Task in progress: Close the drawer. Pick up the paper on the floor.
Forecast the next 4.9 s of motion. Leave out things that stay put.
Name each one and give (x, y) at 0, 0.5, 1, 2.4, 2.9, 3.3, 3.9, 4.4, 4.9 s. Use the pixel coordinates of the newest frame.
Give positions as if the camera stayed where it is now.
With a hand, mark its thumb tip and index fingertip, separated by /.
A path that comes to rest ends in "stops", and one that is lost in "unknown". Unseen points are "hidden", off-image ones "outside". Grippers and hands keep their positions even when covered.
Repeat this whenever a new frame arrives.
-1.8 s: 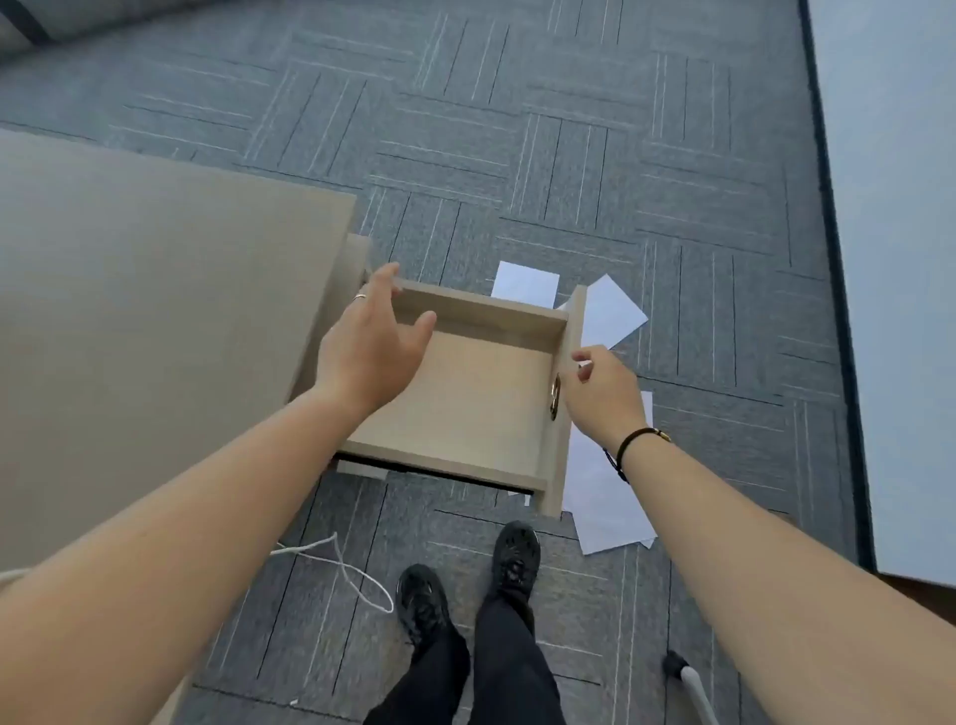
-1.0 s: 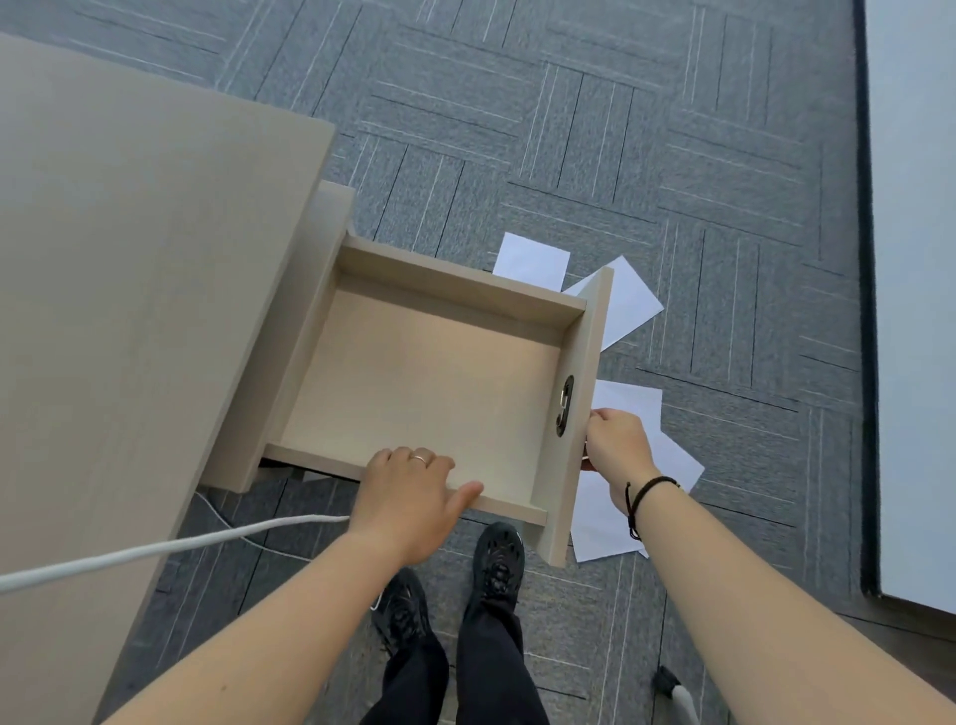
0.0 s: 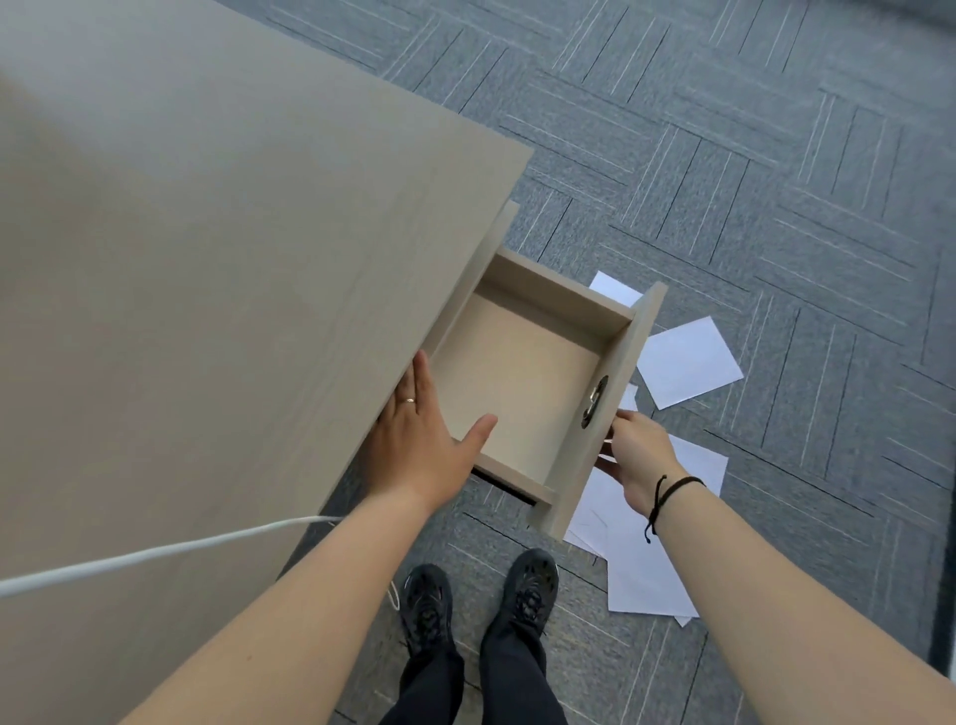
light wooden drawer: (535, 381) (493, 339) (482, 304) (472, 305) (471, 302) (467, 311) (447, 328) (447, 328) hidden
left hand: (491, 408)/(410, 343) (497, 420)/(408, 344) (421, 405)/(411, 346) (399, 422)/(408, 347) (400, 424)/(411, 348) (404, 424)/(414, 345) (538, 450)/(509, 410) (683, 505)/(657, 490) (707, 497)/(686, 492)
right hand: (603, 426)/(583, 417) (507, 392)/(495, 381) (461, 370)/(451, 358) (459, 351)/(460, 352) (467, 348)/(456, 350) (465, 348)/(473, 339) (583, 455)/(596, 440) (715, 561)/(727, 553) (711, 561)/(721, 553)

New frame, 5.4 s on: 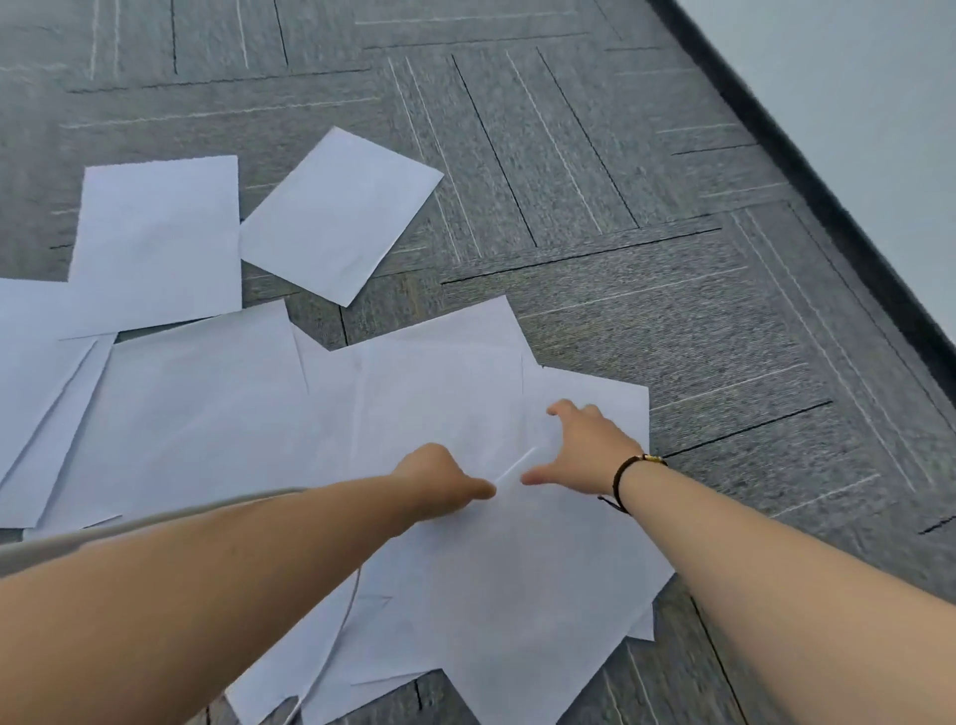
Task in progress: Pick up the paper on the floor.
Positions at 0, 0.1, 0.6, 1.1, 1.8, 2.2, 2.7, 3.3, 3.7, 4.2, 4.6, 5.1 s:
stack of white paper sheets: (508, 553) (514, 548) (523, 556) (436, 484) (453, 481) (427, 454) (429, 461) (275, 489) (291, 494) (318, 493) (364, 497) (365, 479)
left hand: (498, 489)/(462, 502) (505, 483)/(473, 495) (511, 494)/(495, 469) (395, 412)/(395, 422) (405, 415)/(400, 415) (407, 405)/(397, 403) (400, 404)/(391, 398) (201, 460)/(173, 457) (173, 451)/(128, 464) (179, 441)/(165, 445) (257, 443)/(260, 439) (266, 402)/(266, 402)
right hand: (519, 480)/(552, 413) (532, 461)/(567, 398) (553, 461)/(557, 431) (495, 358)/(519, 319) (503, 428)/(508, 426) (555, 409)/(573, 404) (579, 432)/(625, 437) (508, 410)/(584, 398) (463, 420)/(487, 415) (527, 410)/(519, 394) (478, 432)/(466, 417) (493, 437)/(482, 436)

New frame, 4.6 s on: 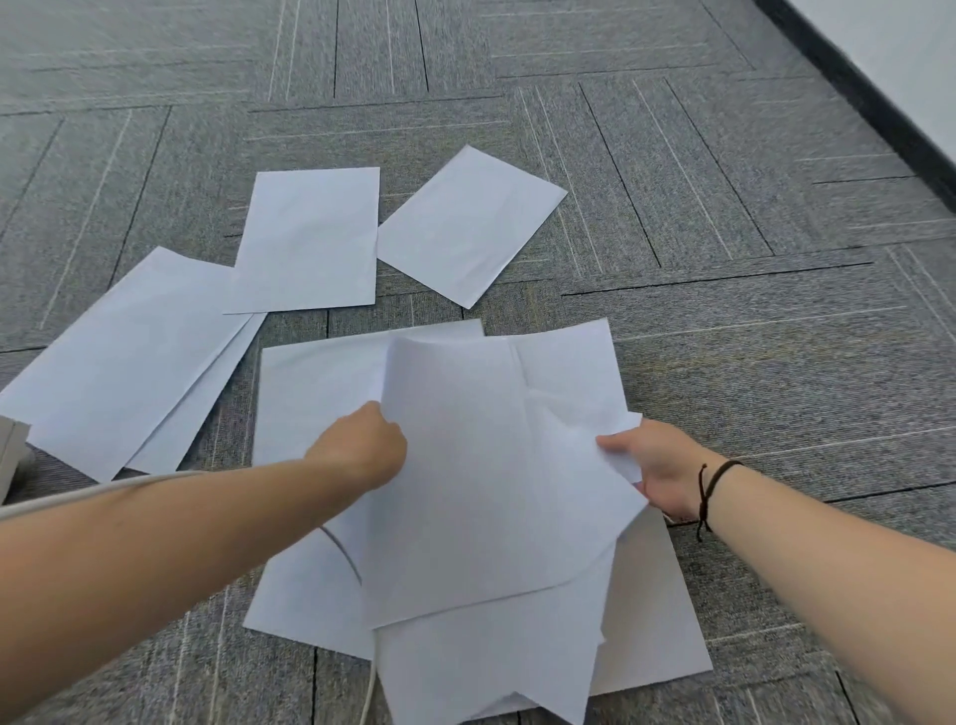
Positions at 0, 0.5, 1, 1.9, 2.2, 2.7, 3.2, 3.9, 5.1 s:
stack of white paper sheets: (478, 493) (480, 476) (470, 463) (475, 449) (486, 433) (484, 464) (485, 429) (517, 446) (485, 470)
left hand: (384, 424)/(383, 422) (395, 387)/(391, 388) (376, 409)/(368, 374) (419, 389)/(417, 378) (431, 378)/(433, 356) (419, 418)/(425, 408) (423, 384)/(432, 372) (469, 410)/(477, 398) (467, 414)/(458, 405)
right hand: (596, 445)/(582, 429) (612, 453)/(597, 450) (654, 434)/(637, 426) (659, 423)/(642, 415) (606, 478)/(600, 458) (650, 438)/(649, 433) (652, 441)/(646, 440) (624, 436)/(608, 425) (664, 435)/(655, 433)

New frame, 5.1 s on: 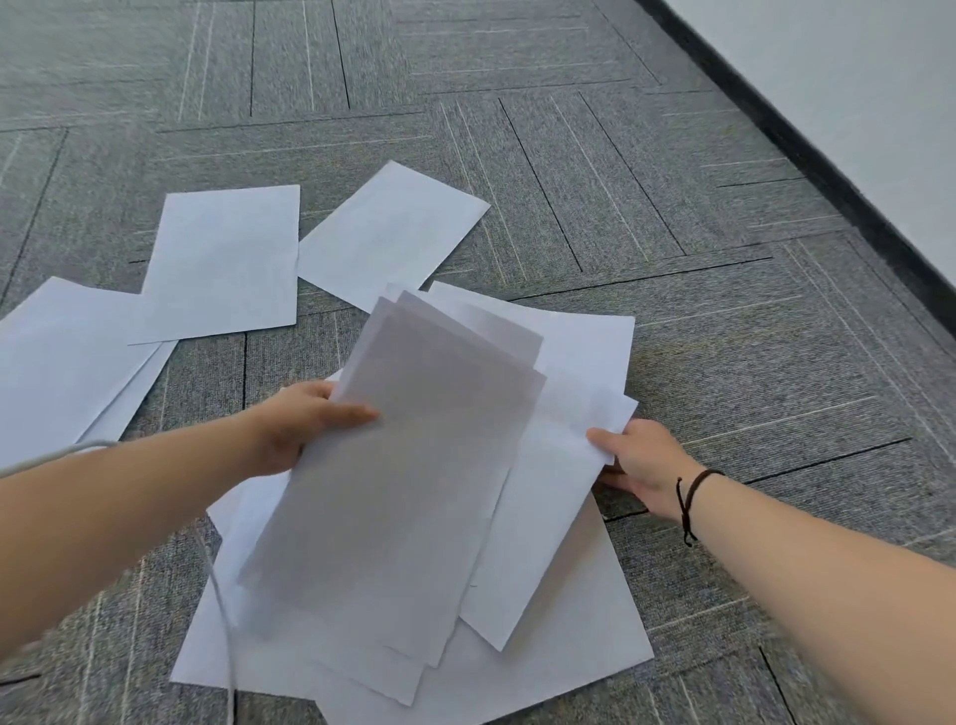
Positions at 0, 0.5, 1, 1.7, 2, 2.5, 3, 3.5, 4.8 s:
stack of white paper sheets: (411, 486) (458, 508) (435, 506) (411, 476) (419, 486) (400, 495) (302, 518) (241, 473) (306, 504)
left hand: (381, 430)/(381, 422) (445, 451)/(442, 435) (408, 446)/(424, 421) (381, 414)/(388, 402) (403, 408)/(402, 399) (375, 434)/(378, 400) (251, 471)/(256, 451) (195, 421)/(220, 397) (227, 448)/(228, 444)
right hand: (588, 434)/(580, 433) (559, 435)/(548, 431) (576, 441)/(568, 434) (643, 435)/(627, 415) (645, 440)/(648, 438) (553, 423)/(541, 421) (492, 561)/(495, 476) (524, 431)/(522, 445) (421, 493)/(410, 480)

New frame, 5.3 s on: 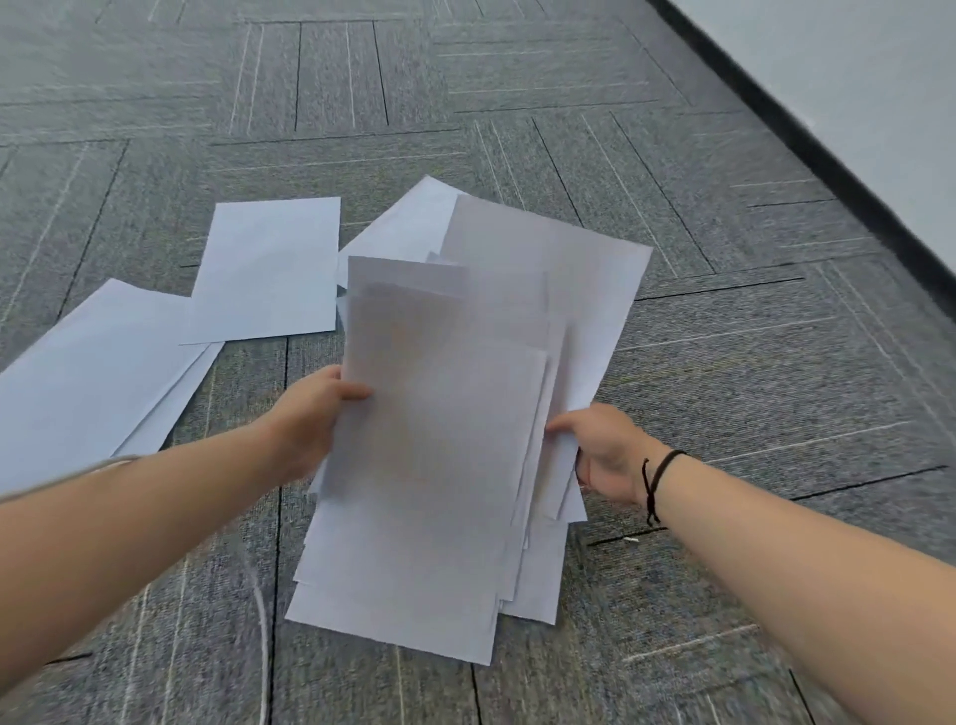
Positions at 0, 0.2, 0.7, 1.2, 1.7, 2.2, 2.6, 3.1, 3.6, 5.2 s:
stack of white paper sheets: (448, 448) (448, 452) (452, 512) (448, 483) (342, 350) (202, 324) (184, 410) (192, 430) (199, 427) (211, 337)
white paper sheet: (269, 268) (269, 268) (269, 268) (269, 268) (269, 268) (269, 268) (269, 268) (269, 268) (269, 268) (356, 235)
left hand: (369, 399)/(378, 387) (397, 398)/(381, 373) (411, 451)/(415, 443) (397, 421)/(401, 418) (275, 317)/(292, 321) (72, 278)/(122, 293) (54, 366)/(82, 380) (76, 378)/(90, 414) (73, 423)/(86, 417) (158, 334)/(159, 327)
right hand: (541, 428)/(524, 415) (532, 413)/(518, 408) (524, 486)/(528, 463) (517, 435)/(505, 414) (366, 258)/(430, 295) (237, 172)/(248, 215) (262, 307)/(263, 310) (280, 337)/(291, 332) (307, 377)/(306, 384) (380, 271)/(381, 263)

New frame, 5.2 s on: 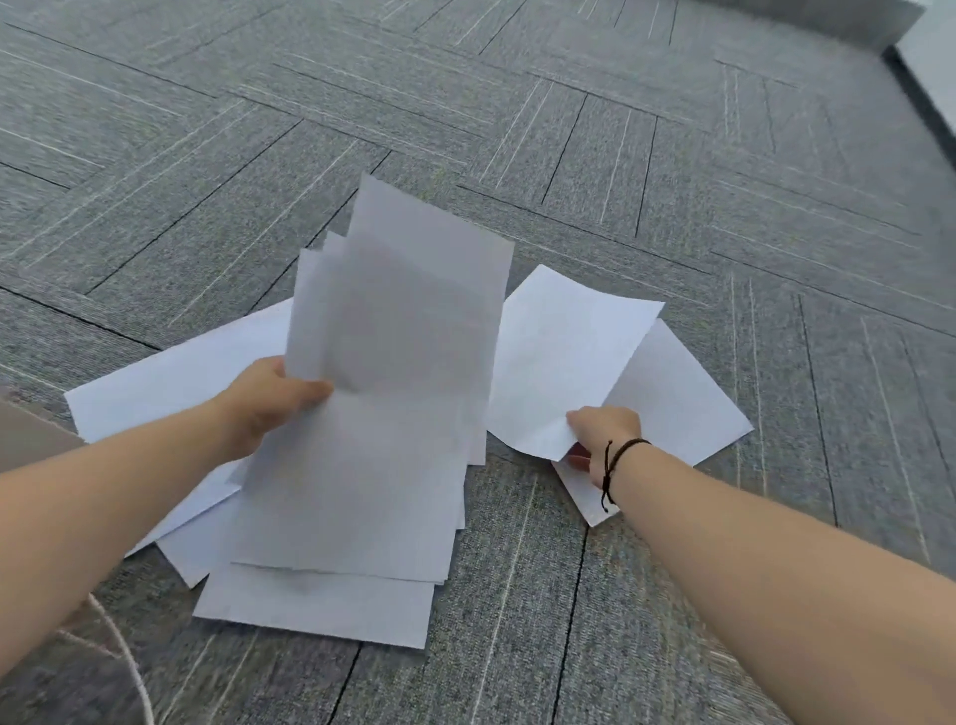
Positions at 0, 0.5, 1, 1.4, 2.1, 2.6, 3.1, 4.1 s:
stack of white paper sheets: (373, 419) (533, 411) (515, 403) (411, 358) (243, 366) (231, 440) (229, 442) (307, 437)
white paper sheet: (560, 359) (615, 373) (666, 386) (590, 343) (383, 276) (352, 339) (316, 303) hidden
white paper sheet: (680, 411) (680, 411) (700, 407) (664, 327) (449, 311) (423, 362) (405, 337) hidden
small fanned pile of white sheets: (179, 411) (179, 411) (179, 411) (179, 411) (179, 411) (179, 411) (129, 393) hidden
left hand: (329, 394)/(333, 386) (498, 379)/(500, 370) (478, 375)/(485, 368) (365, 338)/(369, 324) (166, 337)/(175, 327) (164, 423)/(182, 409) (159, 432)/(182, 419) (243, 406)/(249, 393)

